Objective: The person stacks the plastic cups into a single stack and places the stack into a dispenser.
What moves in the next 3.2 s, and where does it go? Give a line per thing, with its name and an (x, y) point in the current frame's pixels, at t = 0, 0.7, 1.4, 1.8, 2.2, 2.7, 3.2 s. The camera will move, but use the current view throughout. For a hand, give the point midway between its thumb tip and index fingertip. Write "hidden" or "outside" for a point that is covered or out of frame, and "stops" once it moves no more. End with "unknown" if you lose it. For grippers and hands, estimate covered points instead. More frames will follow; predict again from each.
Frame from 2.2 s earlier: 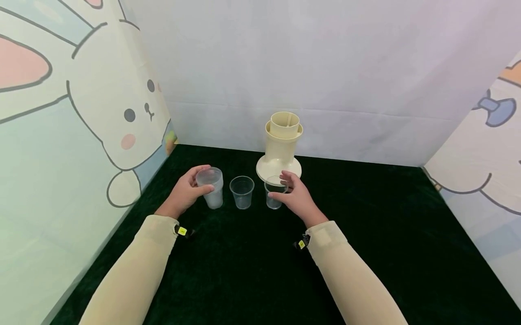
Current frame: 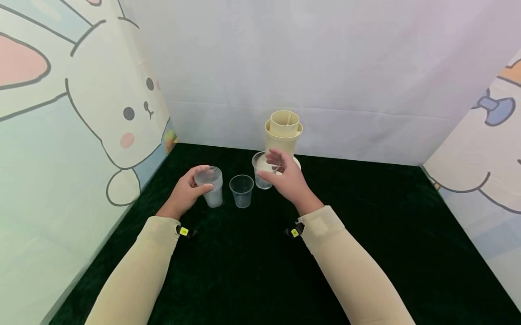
clear plastic cup: (265, 171) (236, 166) (205, 164) (205, 166) (206, 163) (207, 169) (208, 173)
right hand: (263, 159) (231, 154) (200, 153) (199, 153) (200, 150) (203, 158) (204, 163)

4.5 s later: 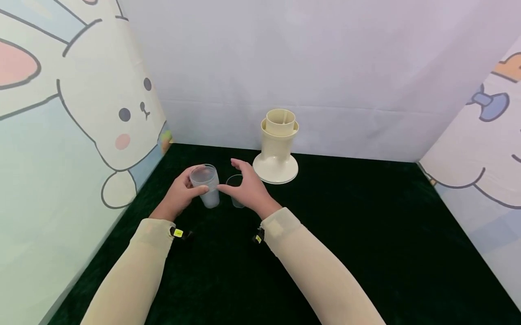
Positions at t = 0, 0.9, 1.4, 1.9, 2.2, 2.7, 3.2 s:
clear plastic cup: (236, 190) (238, 191) (239, 191) (240, 189) (239, 186) (236, 178) (233, 166)
right hand: (223, 171) (235, 183) (237, 184) (237, 182) (236, 179) (233, 171) (230, 155)

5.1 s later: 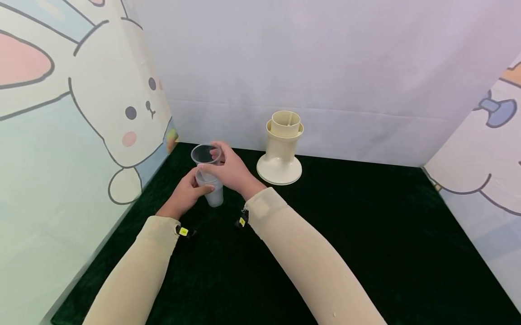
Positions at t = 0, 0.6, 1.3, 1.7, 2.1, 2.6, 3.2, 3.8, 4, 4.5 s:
stack of translucent plastic cups: (212, 188) (212, 188) (213, 185) (212, 185) (212, 184) (217, 181) (241, 170) (265, 133) (271, 122) (284, 102)
left hand: (209, 175) (210, 176) (210, 175) (201, 173) (200, 175) (207, 169) (234, 156) (261, 116) (268, 103) (283, 81)
right hand: (203, 152) (209, 164) (212, 169) (213, 171) (213, 172) (220, 167) (245, 153) (272, 114) (280, 102) (296, 79)

